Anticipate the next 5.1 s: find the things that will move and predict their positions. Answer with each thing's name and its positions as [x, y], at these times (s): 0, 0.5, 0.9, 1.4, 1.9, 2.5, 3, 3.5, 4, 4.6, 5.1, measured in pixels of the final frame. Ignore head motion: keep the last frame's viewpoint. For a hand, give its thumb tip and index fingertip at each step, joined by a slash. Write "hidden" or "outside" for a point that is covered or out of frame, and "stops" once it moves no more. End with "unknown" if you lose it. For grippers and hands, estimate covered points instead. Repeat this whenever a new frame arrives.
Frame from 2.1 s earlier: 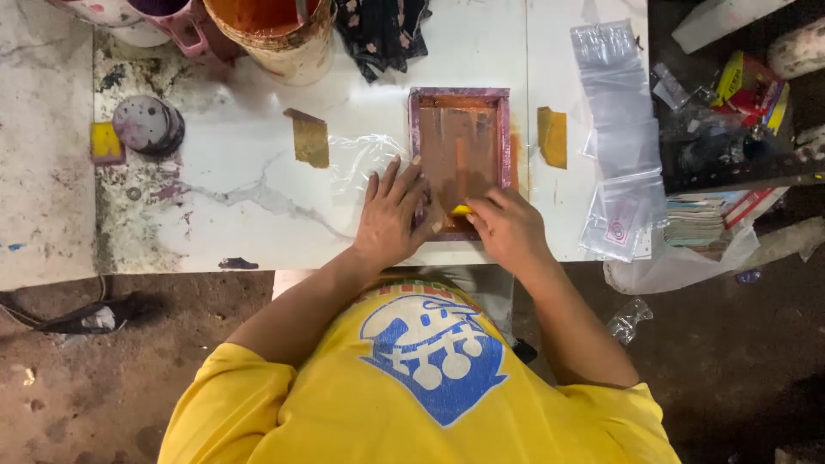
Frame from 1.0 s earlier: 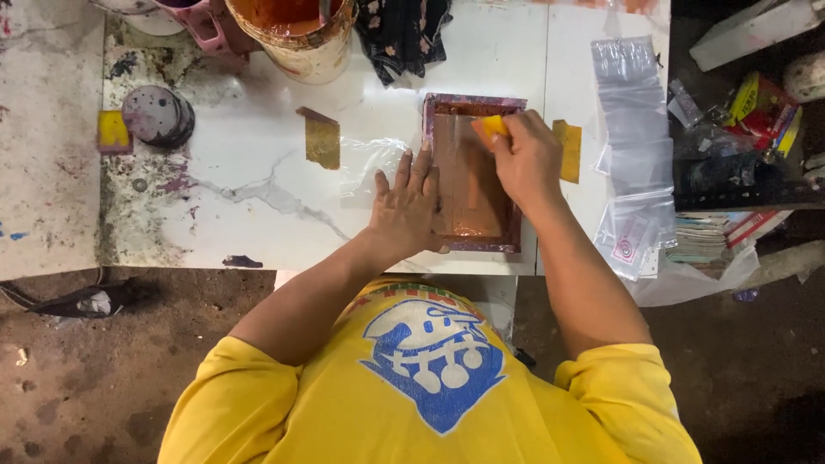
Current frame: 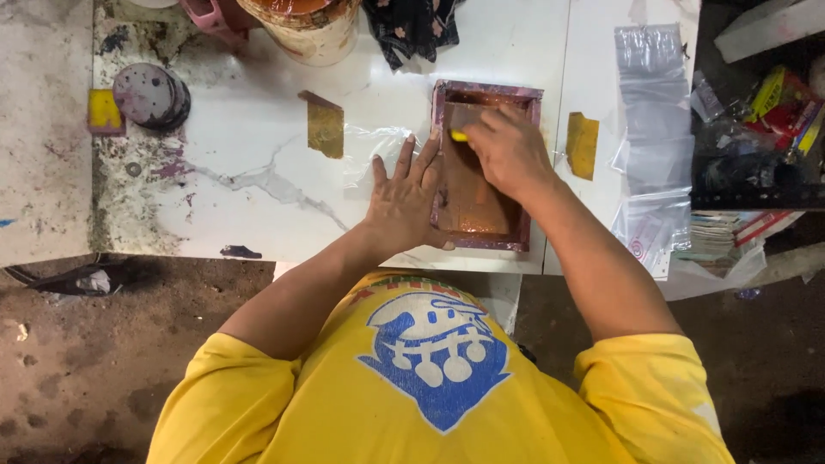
small yellow squeegee: [460, 134] [468, 228] [490, 231] [511, 108] [501, 128] [509, 138] [486, 119] [484, 203] [495, 131] [490, 107] [479, 199]
right hand: [466, 141]/[472, 140] [480, 228]/[482, 228] [501, 234]/[501, 227] [517, 121]/[528, 118] [501, 139]/[511, 131] [516, 151]/[523, 152] [504, 116]/[495, 113] [497, 215]/[504, 216] [494, 141]/[505, 136] [499, 115]/[499, 112] [488, 208]/[491, 205]

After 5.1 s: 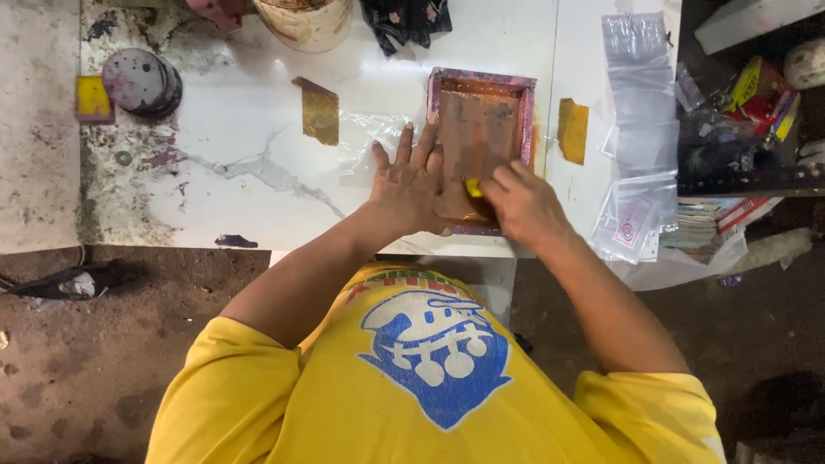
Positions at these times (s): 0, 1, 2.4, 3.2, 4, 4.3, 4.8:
small yellow squeegee: [474, 188] [484, 127] [481, 218] [487, 122] [490, 165] [481, 204] [483, 201]
right hand: [484, 196]/[486, 193] [486, 138]/[493, 130] [494, 217]/[501, 214] [487, 130]/[496, 125] [498, 174]/[510, 177] [484, 217]/[494, 217] [482, 211]/[485, 212]

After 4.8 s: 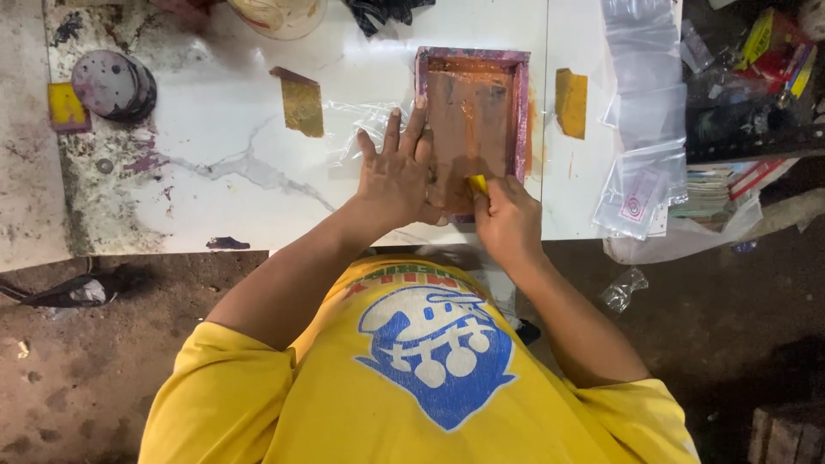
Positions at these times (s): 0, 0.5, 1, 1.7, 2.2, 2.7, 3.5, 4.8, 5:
small yellow squeegee: [478, 184] [461, 153] [465, 100] [465, 149] [477, 135] [473, 85] [468, 196] [469, 105] [475, 156]
right hand: [478, 195]/[481, 196] [454, 166]/[461, 166] [473, 108]/[474, 103] [473, 150]/[483, 155] [471, 147]/[479, 139] [484, 90]/[487, 91] [481, 204]/[487, 202] [479, 108]/[481, 110] [483, 161]/[485, 161]

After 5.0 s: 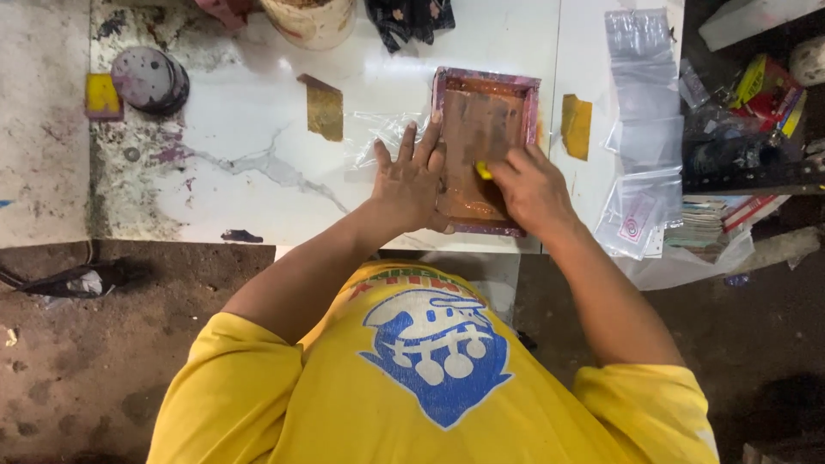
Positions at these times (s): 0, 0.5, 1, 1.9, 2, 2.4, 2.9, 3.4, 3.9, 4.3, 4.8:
small yellow squeegee: [485, 170] [497, 169] [491, 109] [477, 136] [470, 161] [483, 214] [494, 113] [493, 94] [481, 153] [481, 206] [509, 104]
right hand: [493, 175]/[493, 176] [502, 180]/[505, 173] [496, 119]/[505, 113] [482, 141]/[488, 144] [478, 165]/[479, 168] [493, 215]/[497, 212] [493, 124]/[500, 111] [508, 101]/[511, 102] [491, 159]/[492, 160] [485, 220]/[485, 214] [514, 105]/[522, 97]

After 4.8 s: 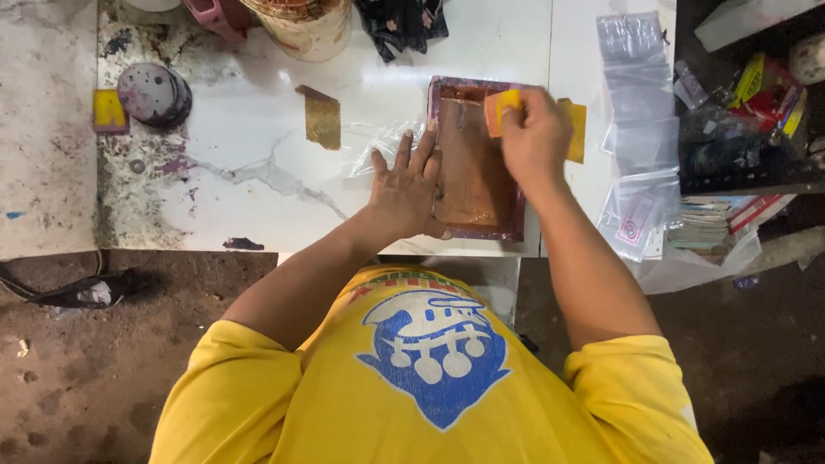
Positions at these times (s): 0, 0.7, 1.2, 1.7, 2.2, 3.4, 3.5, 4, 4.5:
small yellow squeegee: [504, 108] [487, 93] [476, 156] [478, 206] [474, 104] [491, 114] [482, 103] [476, 180] [489, 175]
right hand: [508, 109]/[516, 101] [505, 96]/[506, 101] [482, 167]/[486, 163] [481, 223]/[494, 230] [485, 115]/[482, 104] [501, 122]/[503, 117] [493, 110]/[492, 106] [486, 185]/[484, 181] [492, 183]/[497, 177]

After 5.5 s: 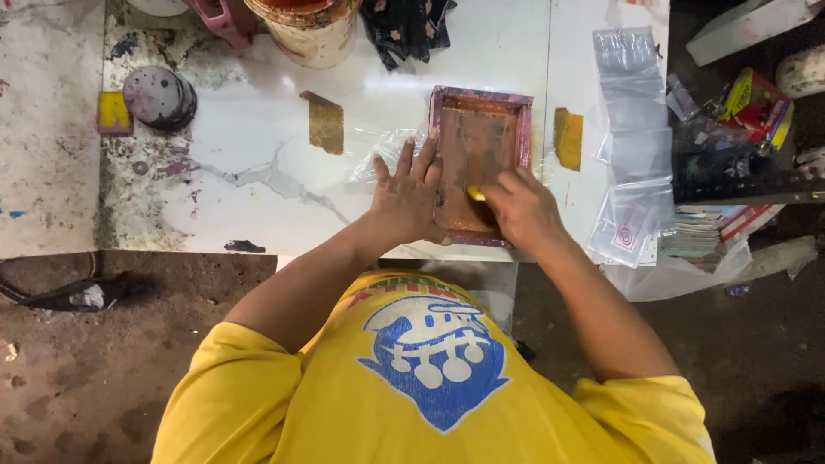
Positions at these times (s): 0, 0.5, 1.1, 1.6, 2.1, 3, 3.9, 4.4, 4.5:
small yellow squeegee: [477, 193] [479, 117] [478, 205] [473, 109] [475, 212] [457, 161] [485, 128] [491, 111] [483, 107]
right hand: [489, 196]/[486, 199] [485, 126]/[487, 118] [484, 210]/[486, 206] [482, 113]/[483, 112] [485, 220]/[484, 217] [462, 164]/[457, 163] [490, 138]/[495, 132] [497, 120]/[497, 110] [497, 113]/[486, 101]

